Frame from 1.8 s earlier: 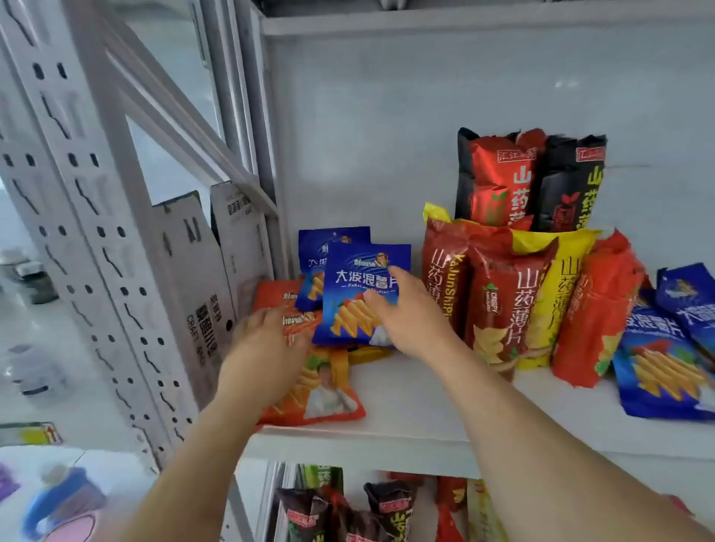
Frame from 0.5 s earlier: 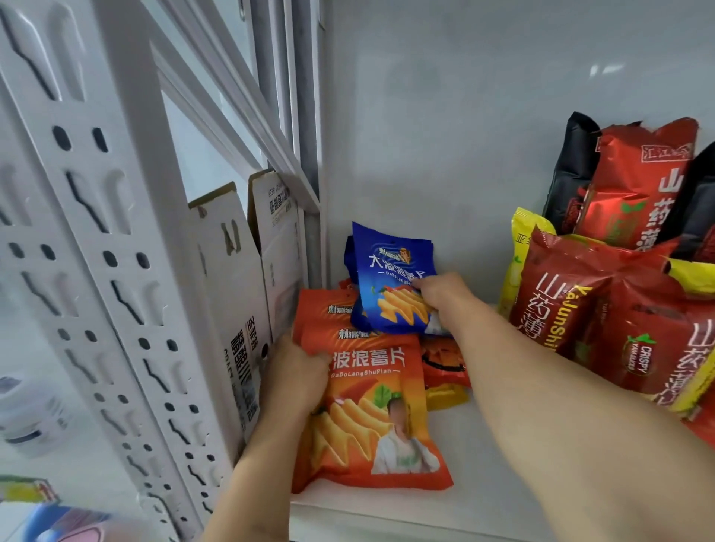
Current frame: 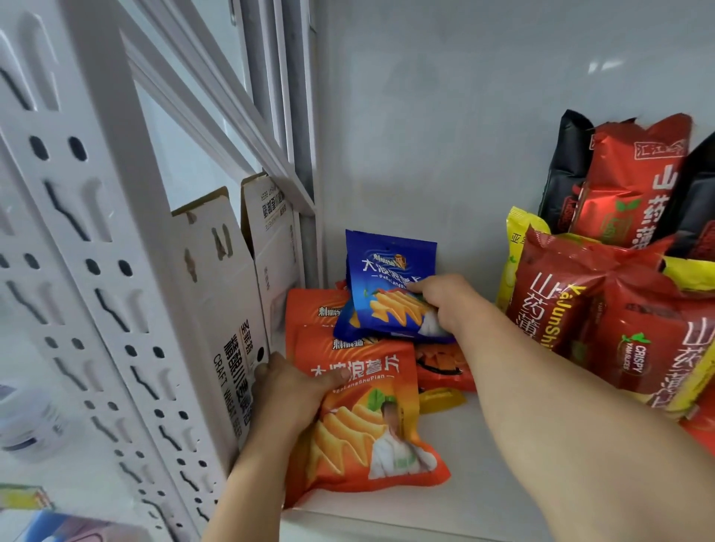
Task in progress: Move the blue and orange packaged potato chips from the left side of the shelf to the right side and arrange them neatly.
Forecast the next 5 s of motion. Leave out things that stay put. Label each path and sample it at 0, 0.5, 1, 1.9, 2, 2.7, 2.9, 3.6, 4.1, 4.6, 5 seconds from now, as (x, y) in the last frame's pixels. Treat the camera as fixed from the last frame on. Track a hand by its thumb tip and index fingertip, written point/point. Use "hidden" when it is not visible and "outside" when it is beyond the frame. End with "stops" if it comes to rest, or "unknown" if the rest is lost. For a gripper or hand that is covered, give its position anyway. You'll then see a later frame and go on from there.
blue potato chip bags: (391, 287) (406, 286) (401, 271) (503, 372) (557, 406) outside outside outside outside outside outside
orange potato chip bags: (360, 402) (364, 407) (376, 428) outside outside outside outside outside outside outside outside
left hand: (363, 363)/(302, 357) (342, 366)/(316, 348) (344, 377)/(343, 372) outside outside unknown
right hand: (393, 284)/(413, 292) (411, 289)/(421, 297) (408, 273)/(418, 283) (637, 508)/(657, 533) outside unknown

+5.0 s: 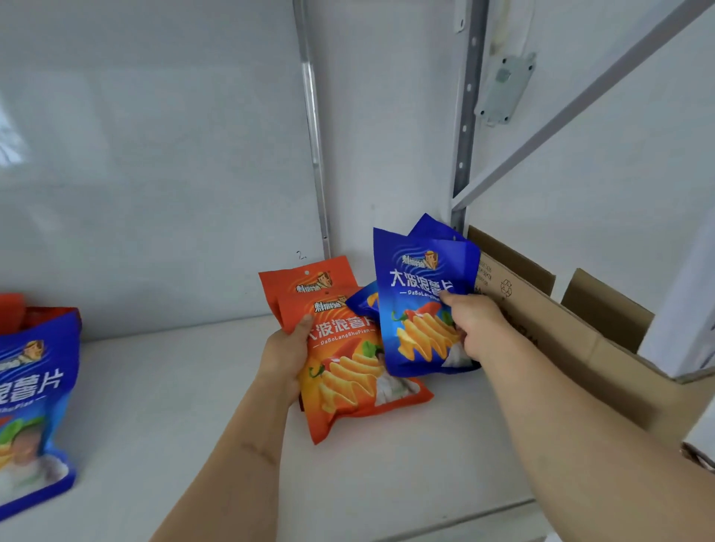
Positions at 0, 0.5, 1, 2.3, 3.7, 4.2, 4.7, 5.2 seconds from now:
blue potato chip bags: (425, 302) (402, 315) (417, 292) stops
orange potato chip bags: (341, 349) (334, 340) (347, 330) stops
blue potato chip bags: (34, 413) (34, 413) (34, 413) outside outside (107, 412) (109, 419) (105, 420)
orange potato chip bags: (11, 313) (11, 313) (11, 313) (11, 313) (11, 313) outside outside outside
left hand: (314, 311)/(317, 326) (286, 312)/(270, 308) (201, 402)/(193, 412) outside outside outside outside outside
right hand: (433, 290)/(442, 302) (414, 301)/(438, 281) (271, 380)/(278, 381) outside/(31, 401) outside (42, 391)/(56, 406) (53, 389)/(77, 400) (50, 390)/(67, 405)

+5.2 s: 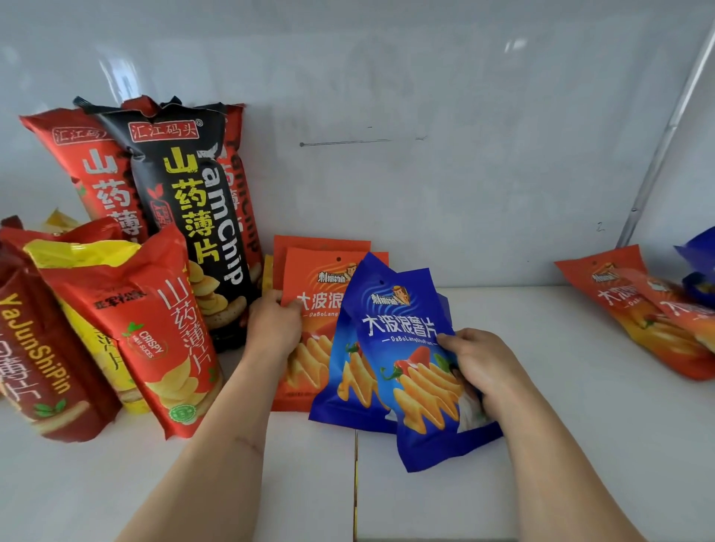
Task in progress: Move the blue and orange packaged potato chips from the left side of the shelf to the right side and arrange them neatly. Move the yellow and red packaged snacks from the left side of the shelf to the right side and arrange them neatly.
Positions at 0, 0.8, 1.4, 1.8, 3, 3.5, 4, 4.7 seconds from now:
blue potato chip bags: (404, 363) (405, 361) (489, 329) (643, 317) (697, 283) (669, 264) outside outside
orange potato chip bags: (315, 324) (315, 326) (375, 293) (501, 292) (651, 272) (666, 299) (695, 289) (695, 289)
left hand: (296, 292)/(294, 291) (317, 312)/(315, 298) (364, 274)/(359, 264) (503, 269)/(496, 266) (679, 223)/(659, 218) (701, 230)/(682, 229) outside (597, 330)/(570, 336)
right hand: (434, 327)/(438, 343) (437, 324)/(440, 341) (554, 312)/(546, 323) outside outside outside outside (636, 327)/(636, 328)

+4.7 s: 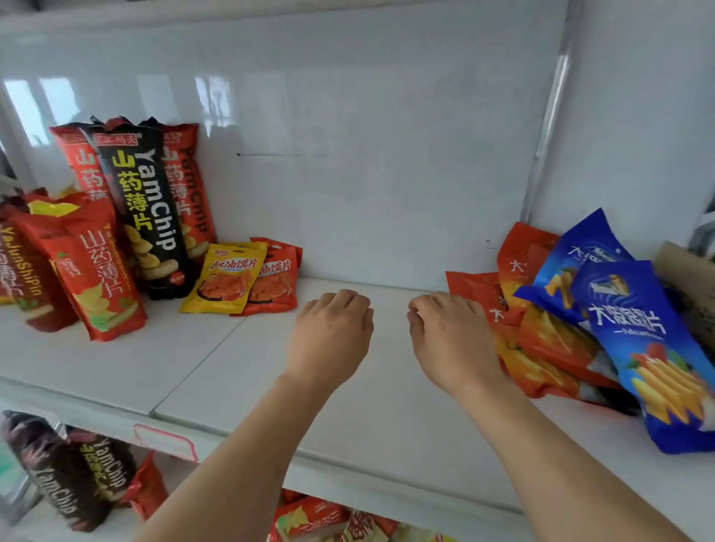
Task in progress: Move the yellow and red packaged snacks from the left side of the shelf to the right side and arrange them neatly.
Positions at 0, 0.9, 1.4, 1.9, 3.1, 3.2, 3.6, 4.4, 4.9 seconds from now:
yellow snack packets: (226, 279) (226, 279) (238, 286) (238, 287) (340, 321) (349, 321) (350, 319) (351, 311) (351, 311)
red snack packets: (274, 277) (274, 277) (274, 283) (278, 280) (371, 279) (383, 281) (389, 287) (313, 285) (313, 285)
left hand: (363, 309)/(359, 315) (196, 291)/(188, 277) (221, 277)/(193, 276) (218, 274)/(211, 275) (321, 299)/(318, 297) (331, 299)/(325, 296) (312, 294)/(301, 283) (62, 366)/(57, 361) outside
right hand: (416, 316)/(418, 318) (256, 281)/(269, 278) (273, 262)/(292, 269) (281, 268)/(279, 271) (382, 270)/(378, 276) (393, 273)/(388, 278) (396, 274)/(418, 274) (96, 352)/(115, 350) outside

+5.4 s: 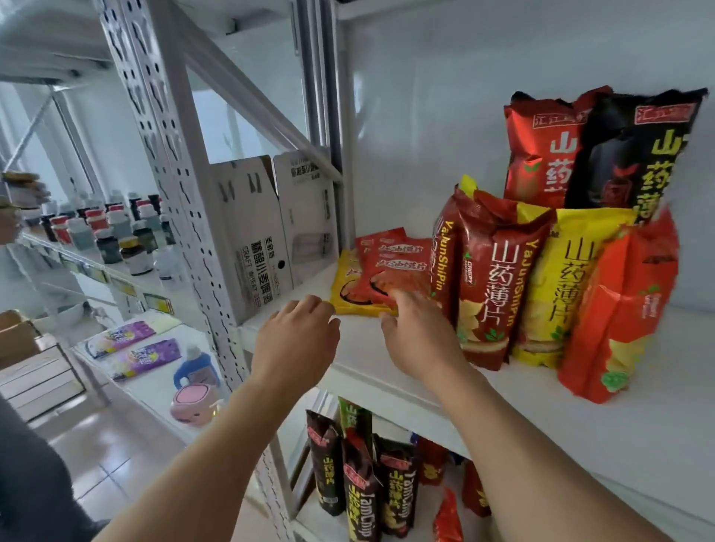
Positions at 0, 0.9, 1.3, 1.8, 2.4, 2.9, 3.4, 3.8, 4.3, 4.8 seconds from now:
yellow snack packets: (351, 288) (351, 288) (348, 285) (341, 281) (341, 279) (339, 279) (340, 277) (339, 278) (330, 276) (322, 276)
red snack packets: (393, 268) (381, 266) (383, 273) (380, 267) (380, 270) (385, 266) (380, 267) (382, 266) (380, 273) (364, 305)
left hand: (332, 320)/(326, 314) (348, 238)/(347, 242) (348, 241)/(343, 242) (344, 236)/(337, 239) (342, 232)/(333, 235) (342, 232)/(333, 235) (339, 232)/(331, 235) (340, 235)/(331, 238) (342, 248)/(336, 262) (354, 262)/(338, 258)
right hand: (383, 308)/(385, 286) (387, 260)/(405, 256) (382, 257)/(418, 258) (365, 256)/(397, 261) (378, 255)/(403, 252) (390, 250)/(394, 249) (380, 251)/(395, 257) (383, 250)/(394, 251) (387, 255)/(391, 249) (372, 284)/(381, 278)

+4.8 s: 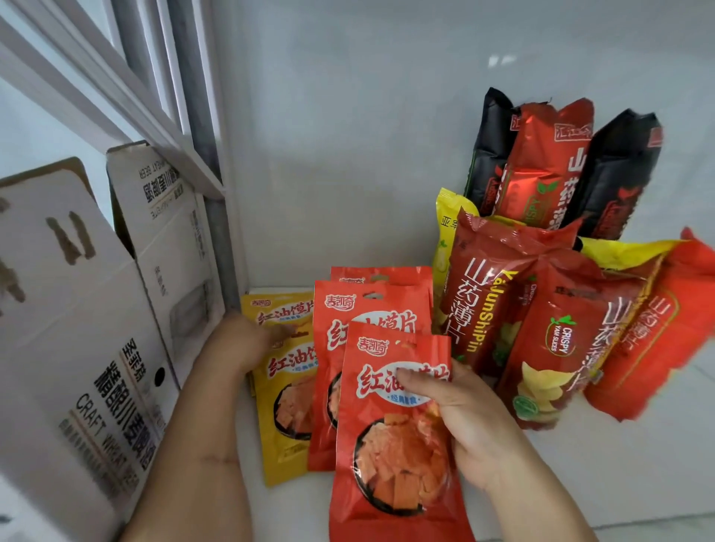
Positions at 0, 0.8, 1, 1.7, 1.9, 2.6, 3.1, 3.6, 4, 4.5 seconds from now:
yellow snack packets: (285, 386) (300, 304) (337, 289) (372, 298) (363, 297) (335, 410) outside outside outside outside
red snack packets: (389, 413) (413, 467) (420, 457) (422, 463) (421, 463) outside outside outside outside outside
left hand: (294, 326)/(271, 329) (272, 277)/(276, 277) (311, 268)/(314, 272) (370, 308)/(368, 306) (357, 303)/(358, 299) (326, 356)/(324, 345) outside/(682, 540) outside outside outside
right hand: (392, 378)/(390, 358) (435, 442)/(423, 418) (435, 436)/(429, 411) (418, 431)/(416, 415) (420, 433)/(417, 412) outside outside outside outside outside

